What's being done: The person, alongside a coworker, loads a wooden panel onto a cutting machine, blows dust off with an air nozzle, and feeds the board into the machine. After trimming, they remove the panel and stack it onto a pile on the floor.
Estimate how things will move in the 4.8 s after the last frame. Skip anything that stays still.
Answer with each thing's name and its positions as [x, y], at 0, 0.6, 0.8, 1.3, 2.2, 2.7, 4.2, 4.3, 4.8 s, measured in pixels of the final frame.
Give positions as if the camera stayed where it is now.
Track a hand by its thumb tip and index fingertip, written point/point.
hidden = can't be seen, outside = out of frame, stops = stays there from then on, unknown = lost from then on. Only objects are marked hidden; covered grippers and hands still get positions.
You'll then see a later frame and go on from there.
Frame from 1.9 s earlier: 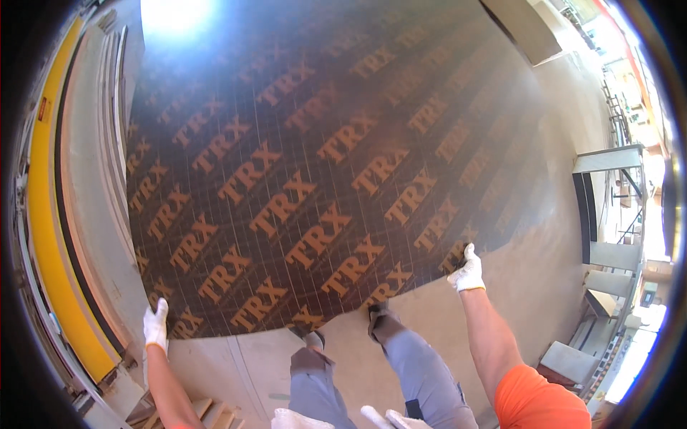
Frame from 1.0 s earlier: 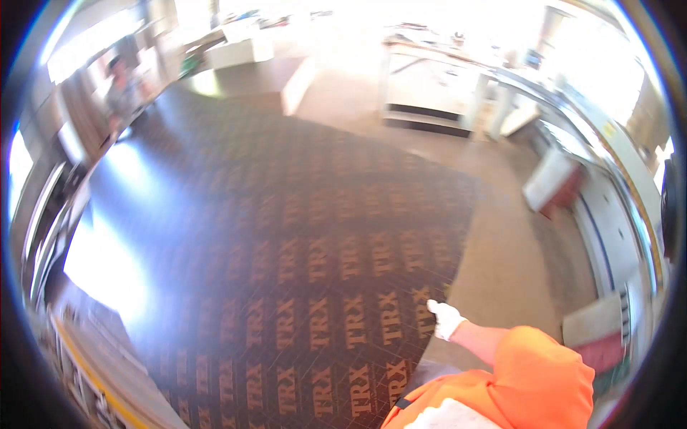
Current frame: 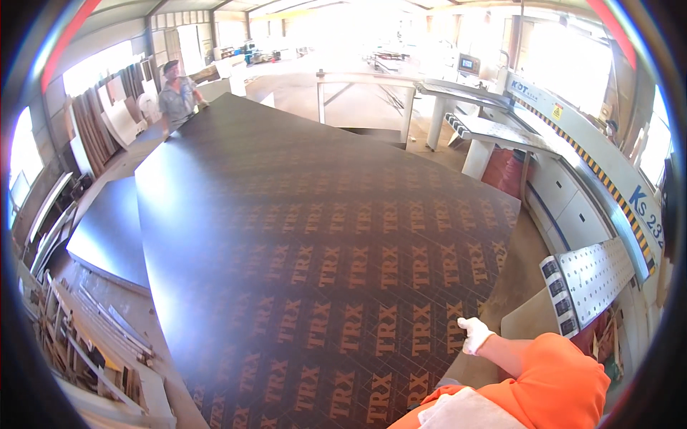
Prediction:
large dark plywood panel with TRX print: [306, 214] [376, 364] [394, 392] [480, 379] [502, 394] [488, 417] [514, 262] stops
left hand: outside outside outside outside outside outside [474, 386]/[466, 358] stops
right hand: [457, 320]/[452, 322] [555, 349]/[546, 355] [569, 362]/[561, 367] [572, 377]/[579, 365] [527, 427]/[533, 418] outside [517, 340]/[525, 326] stops

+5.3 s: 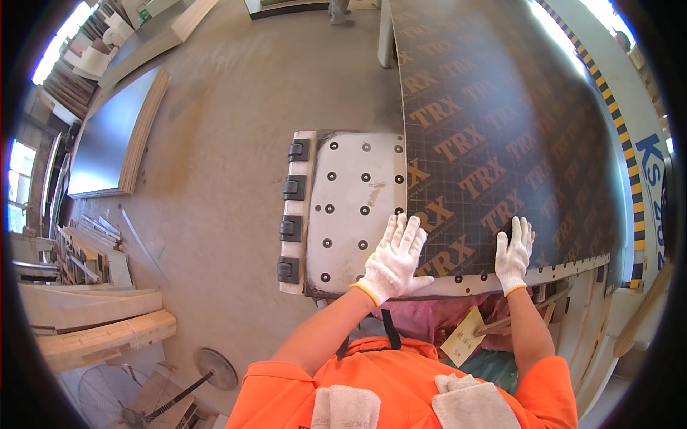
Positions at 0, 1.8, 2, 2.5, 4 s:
large dark plywood panel with TRX print: [505, 99] [494, 68] stops
left hand: [427, 278]/[420, 230] [425, 276]/[412, 225] [425, 276]/[413, 224] [424, 279]/[416, 227] [201, 222]/[201, 219]

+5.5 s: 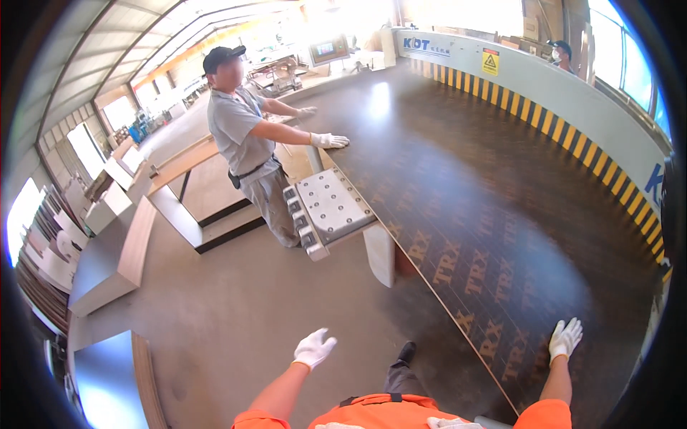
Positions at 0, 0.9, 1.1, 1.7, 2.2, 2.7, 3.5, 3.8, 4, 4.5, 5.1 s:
left hand: [335, 340]/[325, 331] [409, 222]/[391, 206] [407, 224]/[392, 207] [405, 224]/[391, 207] [405, 223]/[392, 209] [408, 224]/[396, 210] [326, 294]/[325, 296] [345, 297]/[346, 292] [346, 299]/[348, 294] [344, 314]/[349, 310] [347, 311]/[350, 309]
right hand: [563, 324]/[576, 321] [497, 210]/[500, 204] [502, 205]/[502, 205] [502, 204]/[500, 215] [500, 207]/[498, 213] [482, 242]/[484, 236] [421, 228]/[419, 223] [417, 249]/[421, 245] [430, 267]/[442, 261] [473, 298]/[490, 287] [472, 291]/[488, 282]

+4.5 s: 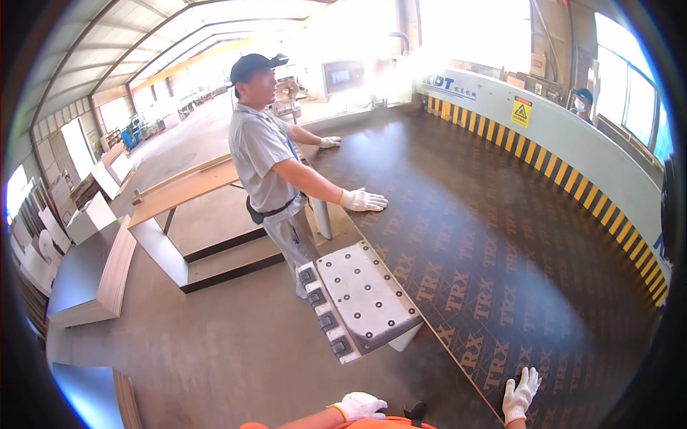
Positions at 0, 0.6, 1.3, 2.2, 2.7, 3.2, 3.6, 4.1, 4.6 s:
large dark plywood panel with TRX print: [483, 236] [483, 236] [483, 236] [483, 236] [493, 241] [499, 246] [514, 246] [520, 232] [526, 213]
left hand: [383, 416]/[385, 407] [387, 412]/[386, 406] [426, 336]/[434, 308] [422, 320]/[419, 291] [423, 318]/[417, 289] [441, 301]/[435, 276] [465, 278]/[460, 258] [493, 252]/[487, 238] [515, 231]/[507, 221]
right hand: [512, 384]/[528, 371] [513, 378]/[527, 367] [489, 411]/[517, 387] [488, 416]/[517, 388] [494, 411]/[516, 385] [509, 390]/[528, 363] [536, 356]/[549, 331] [556, 320]/[565, 297] [574, 282]/[579, 270]

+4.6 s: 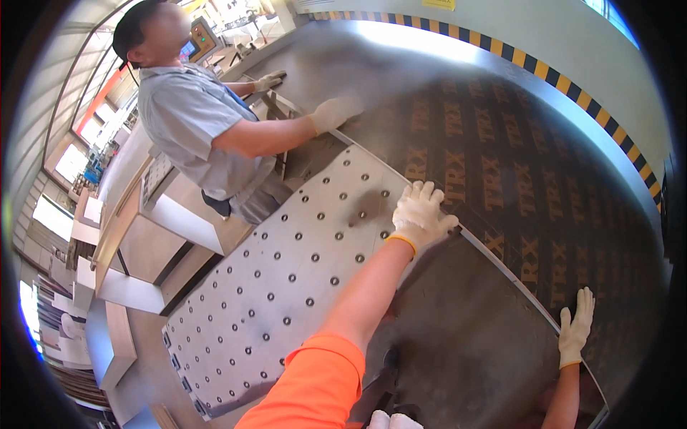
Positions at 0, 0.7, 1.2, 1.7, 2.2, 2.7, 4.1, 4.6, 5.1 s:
large dark plywood panel with TRX print: [494, 150] [522, 111] [543, 108] [530, 94] [539, 101] [536, 101] [514, 62] hidden hidden
left hand: [452, 222]/[437, 198] [497, 164]/[483, 145] [466, 159]/[452, 138] [450, 168]/[436, 144] [446, 171]/[436, 146] [447, 170]/[436, 146] [500, 260]/[492, 237] outside outside
right hand: [568, 313]/[582, 291] [595, 251]/[604, 230] [579, 178]/[589, 158] [586, 151]/[593, 138] [588, 137]/[594, 137] [590, 138]/[598, 145] [552, 157]/[548, 137] [495, 344]/[484, 332] [447, 349]/[445, 337]

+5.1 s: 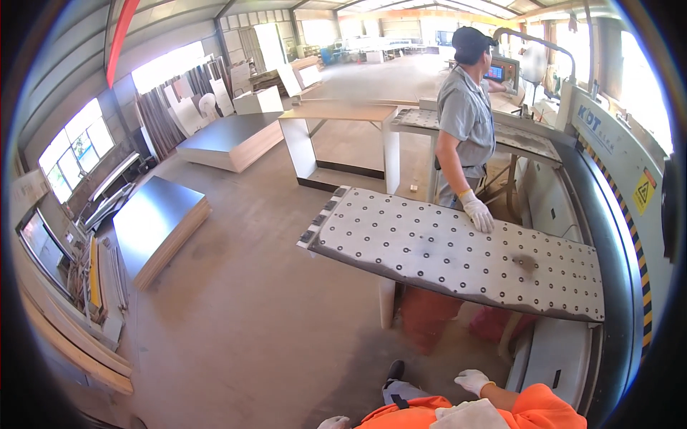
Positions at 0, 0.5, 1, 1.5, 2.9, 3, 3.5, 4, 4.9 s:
left hand: [347, 423]/[350, 419] [323, 362]/[323, 365] [345, 332]/[345, 335] [327, 309]/[323, 312] [352, 359]/[349, 359] stops
right hand: [457, 380]/[460, 376] [432, 349]/[433, 351] [437, 364]/[438, 368] [388, 391]/[390, 382] [428, 408]/[430, 407] [425, 415]/[428, 414] [426, 411]/[428, 410] [425, 414]/[427, 412] [419, 411]/[421, 410]

